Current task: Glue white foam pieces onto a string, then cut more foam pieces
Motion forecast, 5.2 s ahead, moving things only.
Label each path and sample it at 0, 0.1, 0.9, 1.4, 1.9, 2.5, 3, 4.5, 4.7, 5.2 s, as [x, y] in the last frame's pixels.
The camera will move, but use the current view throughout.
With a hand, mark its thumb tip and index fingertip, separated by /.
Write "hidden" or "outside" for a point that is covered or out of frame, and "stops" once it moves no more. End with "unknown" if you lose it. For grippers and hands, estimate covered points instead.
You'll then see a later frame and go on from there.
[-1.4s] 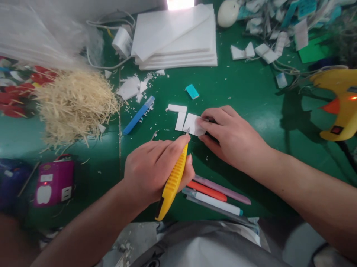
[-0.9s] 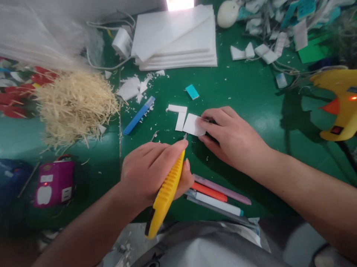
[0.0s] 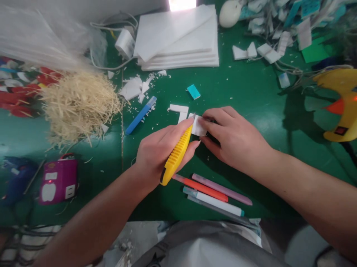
yellow utility knife: [178, 153] [178, 153] [182, 163] [176, 175] [161, 185] [173, 167] [168, 168] [183, 154] [182, 155] [181, 160]
white foam square: [198, 125] [198, 125] [196, 125] [195, 125] [196, 124] [202, 119] [203, 120] [203, 122] stops
left hand: [193, 137]/[196, 125] [194, 137]/[196, 125] [192, 142]/[200, 130] [188, 149]/[198, 139] [181, 152]/[194, 139] [190, 147]/[202, 135] [189, 149]/[200, 134] [202, 142]/[205, 126] [200, 140]/[202, 124] [196, 140]/[202, 130]
right hand: [203, 135]/[196, 125] [203, 134]/[196, 125] [202, 132]/[197, 127] [202, 132]/[197, 130] [205, 133]/[198, 125] [212, 129]/[200, 107] [213, 129]/[201, 108] [211, 131]/[198, 109] [209, 132]/[199, 120] [203, 131]/[199, 126]

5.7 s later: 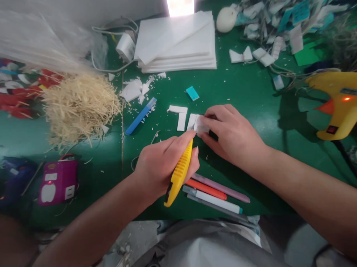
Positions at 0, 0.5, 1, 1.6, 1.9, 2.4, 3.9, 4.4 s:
yellow utility knife: [180, 171] [169, 167] [165, 168] [158, 177] [168, 165] [164, 154] [170, 152] [166, 152]
white foam square: [199, 124] [207, 123] [206, 124] [205, 124] [202, 125] [201, 125] [209, 120] [214, 113]
white foam strip: [182, 122] [177, 118] [174, 118] stops
white foam strip: hidden [187, 120] [183, 115] stops
left hand: [192, 148]/[201, 137] [185, 145]/[192, 129] [184, 144]/[191, 136] [176, 151]/[189, 139] [193, 148]/[191, 133] [191, 141]/[184, 124] [191, 144]/[187, 129] [188, 143]/[185, 126]
right hand: [202, 130]/[199, 128] [208, 130]/[199, 114] [213, 129]/[202, 112] [209, 130]/[208, 119] [207, 131]/[205, 124] [205, 133]/[203, 118] [211, 125]/[203, 105] [217, 119]/[208, 103]

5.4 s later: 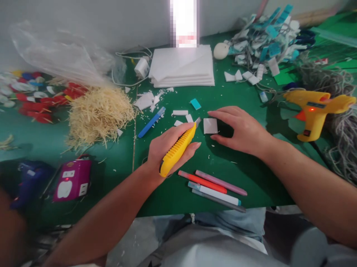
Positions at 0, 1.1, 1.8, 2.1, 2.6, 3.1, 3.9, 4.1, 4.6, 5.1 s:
yellow utility knife: [178, 149] [148, 130] [162, 135] [176, 146] [179, 146] [174, 145] [159, 109] [166, 105] [155, 107] [143, 97]
white foam square: [210, 126] [215, 124] [226, 116] [226, 117] [238, 96] [258, 85] [233, 114] [232, 115] [231, 118] [230, 118]
white foam strip: [190, 119] [190, 119] [190, 119] [193, 120] [208, 121] stops
left hand: [197, 142]/[194, 127] [167, 120]/[166, 103] [176, 128]/[177, 111] [194, 142]/[193, 126] [196, 146]/[197, 130] [193, 141]/[190, 125] [170, 126]/[163, 89] [161, 116]/[164, 92] [153, 104]/[154, 100] [152, 116]/[142, 85]
right hand: [214, 133]/[206, 115] [214, 128]/[206, 120] [221, 123]/[213, 112] [224, 123]/[214, 112] [238, 103]/[233, 85] [256, 96]/[252, 75] [223, 116]/[221, 105] [222, 118]/[219, 107] [219, 121]/[214, 115] [220, 123]/[213, 116]

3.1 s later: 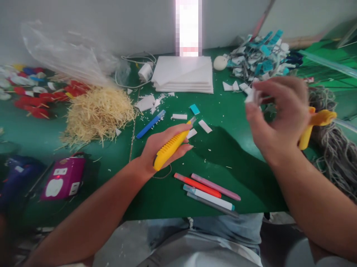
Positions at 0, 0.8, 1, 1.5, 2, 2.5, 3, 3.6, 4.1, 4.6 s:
yellow utility knife: [172, 147] [160, 112] [167, 108] [157, 110] [146, 100] [165, 124] [168, 126] [154, 138] stops
white foam square: [252, 96] [229, 121] [228, 122] [227, 125] [227, 125] [229, 122] stops
long blue blade case: [151, 125] [151, 125] [151, 125] [151, 125] [151, 125] [151, 125] [151, 125] [154, 123] [149, 114] [154, 120]
left hand: [191, 144]/[189, 129] [170, 129]/[166, 94] [162, 119]/[166, 97] [155, 107]/[156, 104] [153, 118]/[146, 89] [166, 132]/[171, 127] [161, 138]/[161, 140] [152, 129]/[147, 128] [148, 121]/[144, 120] [154, 122]/[151, 120]
right hand: [250, 106]/[246, 87] [220, 122]/[218, 112] [219, 124]/[216, 114] [217, 127]/[212, 121] [217, 128]/[211, 122] [204, 186]/[210, 180] [205, 184]/[212, 181] [203, 180]/[216, 182] [204, 181]/[214, 183] [209, 180]/[216, 182]

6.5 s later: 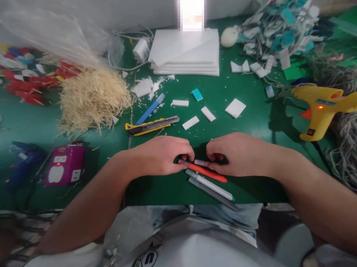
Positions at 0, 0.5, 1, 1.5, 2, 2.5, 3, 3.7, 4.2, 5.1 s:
white foam strip: [191, 122] [191, 122] [191, 122] [191, 122] [191, 122] [191, 122] [191, 122] [193, 128] stops
pink marker pen: [211, 165] [217, 155] [215, 147] [202, 144] [202, 146] [214, 132] [234, 109] [238, 118] [231, 121] [225, 122]
translucent marker cap: hidden hidden hidden hidden [187, 146] [168, 133] [161, 107] stops
left hand: [183, 163]/[188, 164] [191, 164]/[188, 158] [203, 149]/[197, 149] [200, 143]/[192, 155] [203, 147]/[199, 155] [185, 126]/[181, 133] [157, 104]/[154, 101] [187, 129]/[187, 127] [188, 130]/[187, 131] [189, 130]/[189, 132]
right hand: [213, 165]/[218, 166] [214, 154]/[220, 158] [213, 147]/[208, 149] [205, 143]/[202, 144] [207, 145]/[205, 145] [211, 132]/[196, 118] [237, 112]/[213, 103] [214, 109]/[212, 112] [207, 114]/[211, 122] [206, 119]/[211, 125]

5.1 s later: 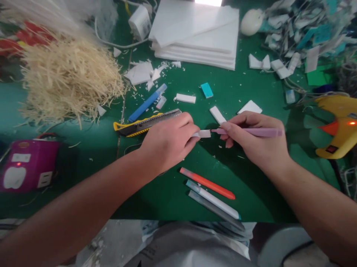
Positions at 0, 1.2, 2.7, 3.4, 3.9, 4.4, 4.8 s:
pink marker pen: [247, 132] [247, 133] [246, 135] [248, 138] [244, 133] [259, 132] [286, 123]
left hand: [195, 134]/[194, 135] [195, 134]/[195, 134] [196, 134]/[195, 135] [197, 134]/[195, 135] [197, 134]/[195, 135] [196, 135]/[196, 134] [198, 137]/[206, 132]
right hand: [218, 124]/[224, 132] [219, 127]/[223, 134] [217, 128]/[221, 136] [217, 130]/[220, 138] [216, 128]/[218, 134] [228, 120]/[230, 133] [257, 100]/[256, 119]

